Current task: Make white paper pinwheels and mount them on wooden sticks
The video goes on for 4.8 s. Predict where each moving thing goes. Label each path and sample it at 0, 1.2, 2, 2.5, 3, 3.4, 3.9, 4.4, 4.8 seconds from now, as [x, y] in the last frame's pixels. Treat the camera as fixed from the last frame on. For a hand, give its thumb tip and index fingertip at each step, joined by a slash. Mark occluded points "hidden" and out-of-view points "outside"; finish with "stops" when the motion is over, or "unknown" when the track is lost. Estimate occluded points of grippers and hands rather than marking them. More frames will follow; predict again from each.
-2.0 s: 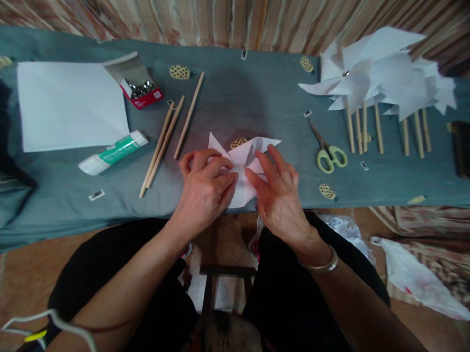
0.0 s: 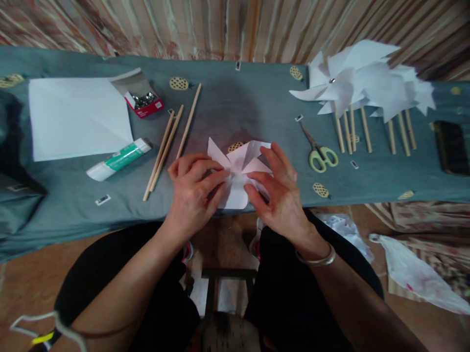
white paper pinwheel: [236, 173] [238, 176] [239, 179] [241, 176] [248, 181] [256, 183] [254, 197] [242, 189] [237, 188]
left hand: [227, 182]/[231, 176] [237, 205]/[246, 198] [242, 204]/[251, 198] [244, 205]/[251, 198] [216, 196]/[215, 175] [218, 190]/[217, 178] [244, 202]/[251, 206] [250, 196]/[248, 192] [246, 197]/[242, 190]
right hand: [248, 187]/[245, 180] [247, 178]/[243, 184] [250, 184]/[247, 188] [253, 193]/[253, 194] [260, 198]/[259, 202] [269, 202]/[269, 204] [273, 227]/[274, 230] [259, 209]/[259, 211] [253, 202]/[255, 205]

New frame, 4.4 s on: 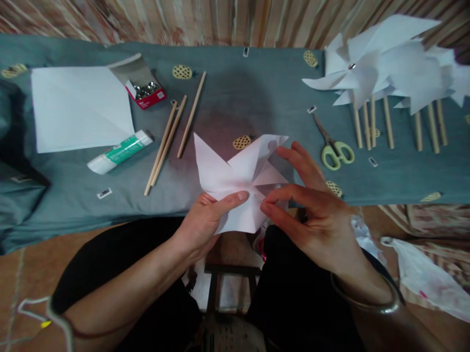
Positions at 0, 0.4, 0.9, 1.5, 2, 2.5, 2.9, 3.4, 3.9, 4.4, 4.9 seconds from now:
white paper pinwheel: [247, 186] [242, 184] [239, 183] [237, 182] [238, 181] [242, 180] [250, 187] [253, 187] [254, 187] [257, 184] [266, 173]
left hand: [255, 193]/[254, 189] [251, 194]/[247, 187] [254, 193]/[245, 175] [250, 188]/[243, 176] [248, 187]/[241, 172] [245, 188]/[243, 179] [257, 198]/[248, 187] [263, 199]/[252, 186] [263, 197]/[253, 185] [270, 197]/[258, 182] [274, 183]/[260, 174]
right hand: [266, 208]/[265, 210] [258, 201]/[261, 204] [255, 197]/[257, 202] [255, 198]/[254, 204] [254, 200]/[253, 203] [270, 190]/[270, 167] [254, 199]/[259, 195] [258, 198]/[257, 177] [256, 191]/[259, 167] [260, 188]/[260, 170] [272, 186]/[271, 164]

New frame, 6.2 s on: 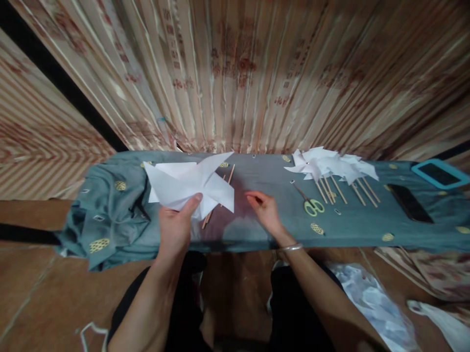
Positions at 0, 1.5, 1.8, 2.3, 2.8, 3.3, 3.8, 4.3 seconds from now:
white paper pinwheel: [198, 186] [168, 187] [172, 186] stops
left hand: [202, 194]/[196, 191] [172, 194]/[167, 192] [176, 194]/[170, 192] [179, 194]/[173, 192] [179, 194]/[172, 191] [180, 194]/[174, 193] [176, 195]/[171, 193] [175, 195]/[170, 192]
right hand: [246, 196]/[242, 196] [204, 176]/[208, 174] [206, 174]/[208, 171] [207, 173]/[207, 171] stops

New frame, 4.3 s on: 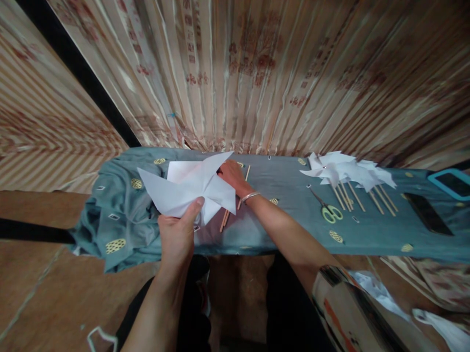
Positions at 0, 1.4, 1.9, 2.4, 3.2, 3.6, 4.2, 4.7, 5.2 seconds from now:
white paper pinwheel: [199, 189] [200, 191] [200, 191] [201, 191] [202, 191] [201, 190] [224, 191] [264, 183] [271, 184]
left hand: [202, 198]/[194, 194] [203, 200]/[195, 195] [204, 199]/[196, 195] [205, 199]/[197, 194] [205, 200]/[198, 193] [205, 199]/[197, 194] [229, 198]/[222, 196] [266, 189]/[260, 188] [275, 189]/[269, 188]
right hand: [219, 172]/[220, 172] [220, 173]/[218, 169] [219, 173]/[217, 169] [221, 172]/[218, 171] [220, 172]/[218, 171] [222, 172]/[219, 177] [273, 211]/[271, 215] [295, 207]/[289, 204] [284, 211]/[280, 213]

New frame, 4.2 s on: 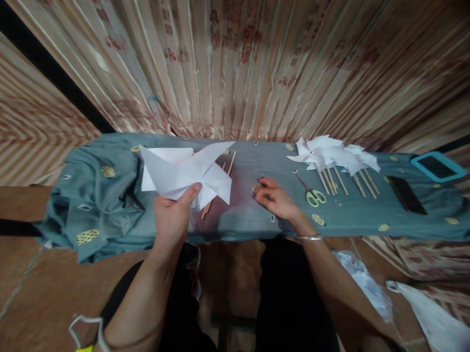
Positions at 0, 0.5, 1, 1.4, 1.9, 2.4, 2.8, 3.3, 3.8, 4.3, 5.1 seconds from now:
white paper pinwheel: [197, 176] [243, 168] [251, 169] [251, 170] [248, 171] [247, 172] [250, 172] [254, 173] [264, 180] [270, 182] [269, 183]
silver thumbtack: hidden hidden hidden [266, 191] [263, 187] [269, 192] [274, 196] [278, 195] [283, 192] [274, 188] [273, 188]
left hand: [202, 183]/[196, 182] [245, 174]/[239, 173] [255, 173]/[249, 173] [254, 173]/[247, 173] [251, 175]/[244, 175] [250, 176]/[244, 178] [253, 176]/[247, 176] [259, 178]/[251, 176] [267, 185]/[262, 186] [273, 187]/[270, 186] [274, 188]/[270, 188]
right hand: [256, 197]/[255, 201] [278, 192]/[272, 190] [267, 197]/[264, 200] [271, 193]/[267, 192] [267, 191]/[261, 190] [272, 198]/[270, 199] [281, 194]/[276, 191] [276, 198]/[271, 199] [284, 193]/[285, 191] [276, 190]/[278, 188] [276, 190]/[277, 189]

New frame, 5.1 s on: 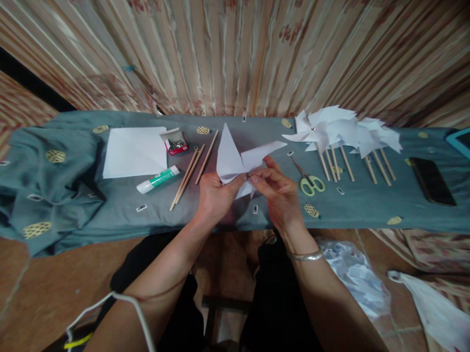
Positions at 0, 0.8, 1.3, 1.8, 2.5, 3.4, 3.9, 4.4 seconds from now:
left hand: [247, 176]/[245, 175] [244, 177]/[242, 180] [245, 180]/[240, 184] [245, 181]/[242, 182] [249, 185]/[246, 184] [246, 181]/[244, 182] stops

